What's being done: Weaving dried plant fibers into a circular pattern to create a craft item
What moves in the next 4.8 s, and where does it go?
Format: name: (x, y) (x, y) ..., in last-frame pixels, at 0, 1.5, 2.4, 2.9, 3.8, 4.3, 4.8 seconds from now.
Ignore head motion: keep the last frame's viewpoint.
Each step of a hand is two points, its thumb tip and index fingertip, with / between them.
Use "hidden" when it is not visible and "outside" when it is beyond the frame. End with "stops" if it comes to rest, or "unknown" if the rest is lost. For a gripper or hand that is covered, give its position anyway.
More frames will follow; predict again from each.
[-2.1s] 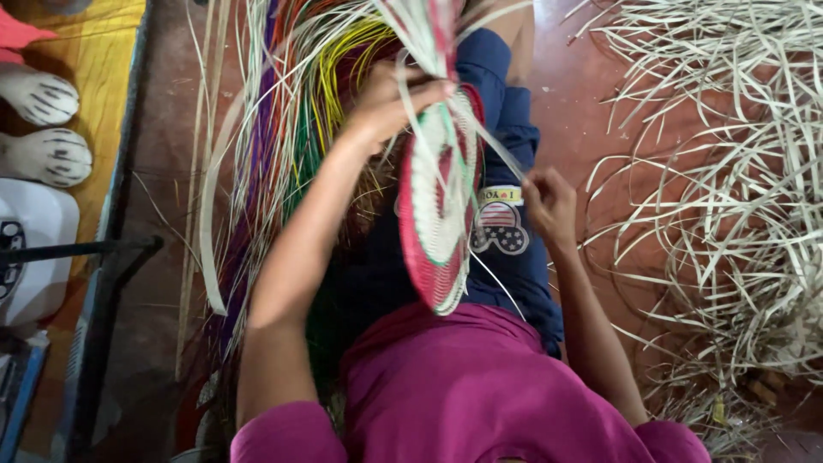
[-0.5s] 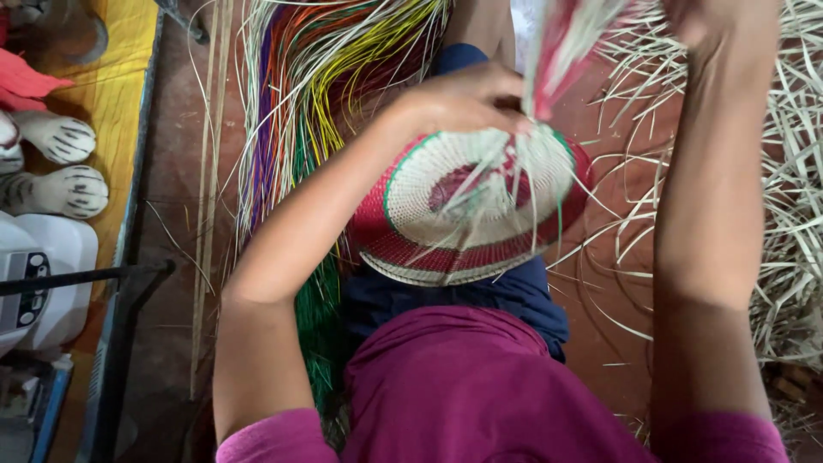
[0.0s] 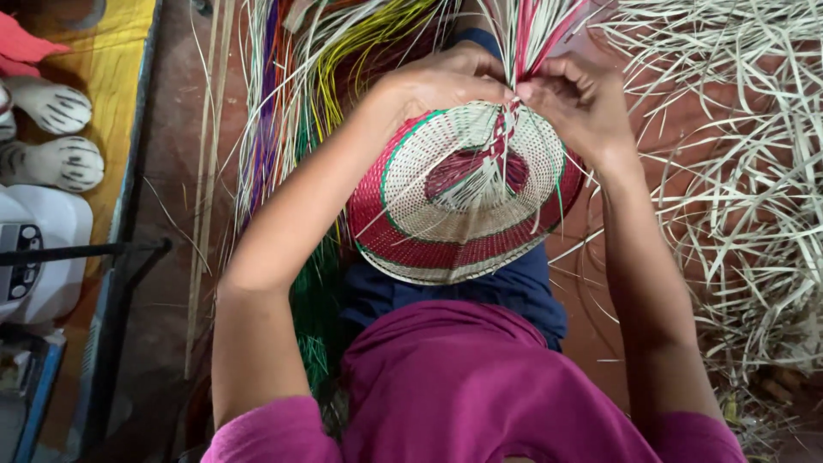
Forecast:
left hand: (511, 100)/(512, 103) (517, 94)/(486, 106) (515, 92)/(480, 102) (515, 109)/(528, 107) (503, 103)/(494, 107) (510, 107)/(496, 113) (516, 109)/(508, 112)
right hand: (519, 93)/(522, 84) (528, 97)/(526, 93) (607, 107)/(576, 50) (524, 108)/(520, 84) (488, 233)/(493, 220) (554, 116)/(553, 105) (541, 79)/(546, 81)

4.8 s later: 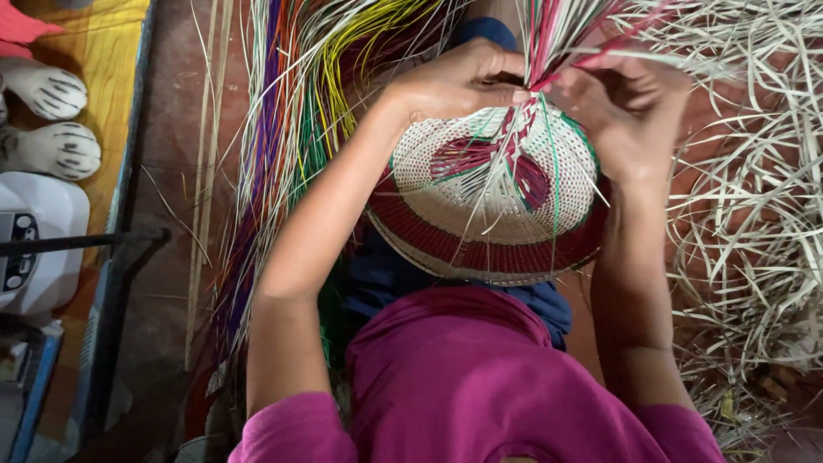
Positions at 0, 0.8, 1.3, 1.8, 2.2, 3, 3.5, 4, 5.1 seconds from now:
left hand: (533, 102)/(524, 105) (543, 89)/(506, 101) (539, 89)/(535, 107) (541, 85)/(508, 99) (541, 103)/(527, 113) (551, 82)/(502, 101) (555, 85)/(511, 105) (553, 78)/(510, 104) (543, 119)/(559, 113)
right hand: (562, 72)/(567, 74) (576, 63)/(568, 72) (583, 66)/(577, 58) (582, 67)/(585, 67) (585, 66)/(590, 55) (585, 67)/(584, 64) (557, 76)/(556, 82) (561, 69)/(562, 81) (556, 104)/(557, 99)

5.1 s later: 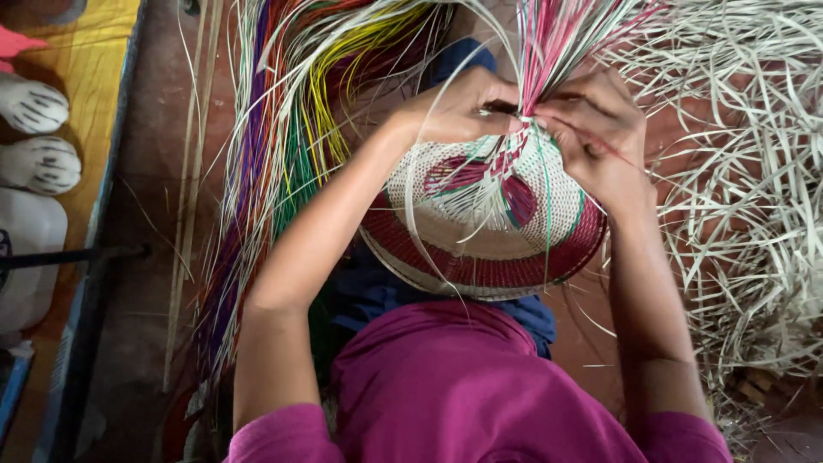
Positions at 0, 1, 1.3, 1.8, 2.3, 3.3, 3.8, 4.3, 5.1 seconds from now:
left hand: (524, 133)/(539, 127) (530, 128)/(515, 133) (520, 121)/(499, 129) (522, 118)/(515, 128) (529, 105)/(493, 131) (528, 114)/(521, 127) (517, 132)/(522, 121) (524, 116)/(516, 129) (519, 118)/(508, 133)
right hand: (536, 119)/(537, 114) (541, 101)/(530, 101) (517, 173)/(498, 186) (465, 290)/(463, 286) (564, 117)/(552, 104) (597, 102)/(605, 97) (587, 112)/(597, 97) (563, 128)/(563, 109) (546, 114)/(544, 94)

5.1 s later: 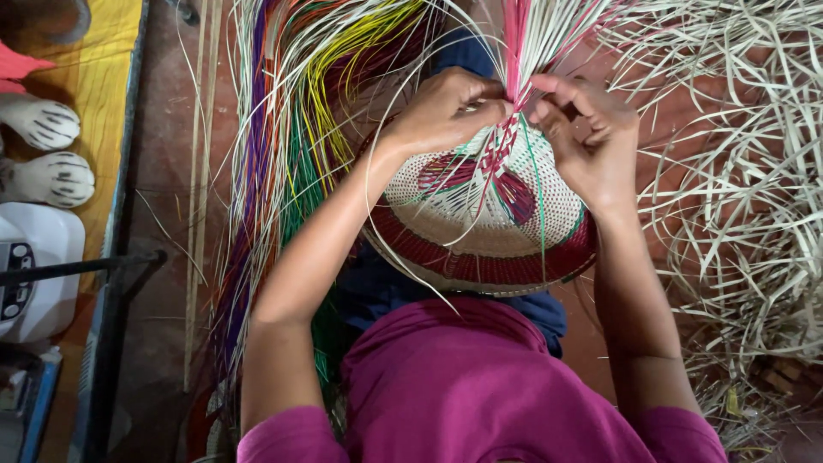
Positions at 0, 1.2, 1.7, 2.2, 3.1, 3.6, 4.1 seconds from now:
round red and cream woven fiber piece: (478, 199) (489, 200) (496, 203) (494, 201) (590, 221) (574, 220) (565, 224)
left hand: (512, 112)/(502, 128) (512, 119)/(515, 123) (532, 135)/(538, 110) (541, 124)/(551, 116) (626, 144)/(612, 149) (597, 124)/(612, 109) (597, 145)/(615, 130)
right hand: (539, 106)/(535, 86) (551, 119)/(550, 129) (534, 124)/(530, 125) (544, 181)/(543, 182) (663, 143)/(656, 148) (624, 151)/(598, 154) (671, 117)/(666, 138)

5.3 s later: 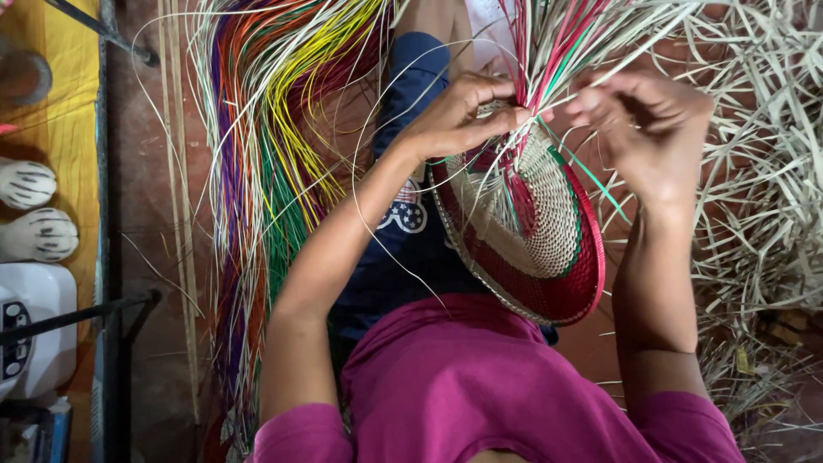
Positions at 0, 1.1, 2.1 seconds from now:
left hand: (529, 120)/(547, 108) (521, 108)/(544, 108) (519, 87)/(532, 86)
right hand: (579, 90)/(580, 95) (582, 83)/(568, 87) (543, 69)/(542, 74)

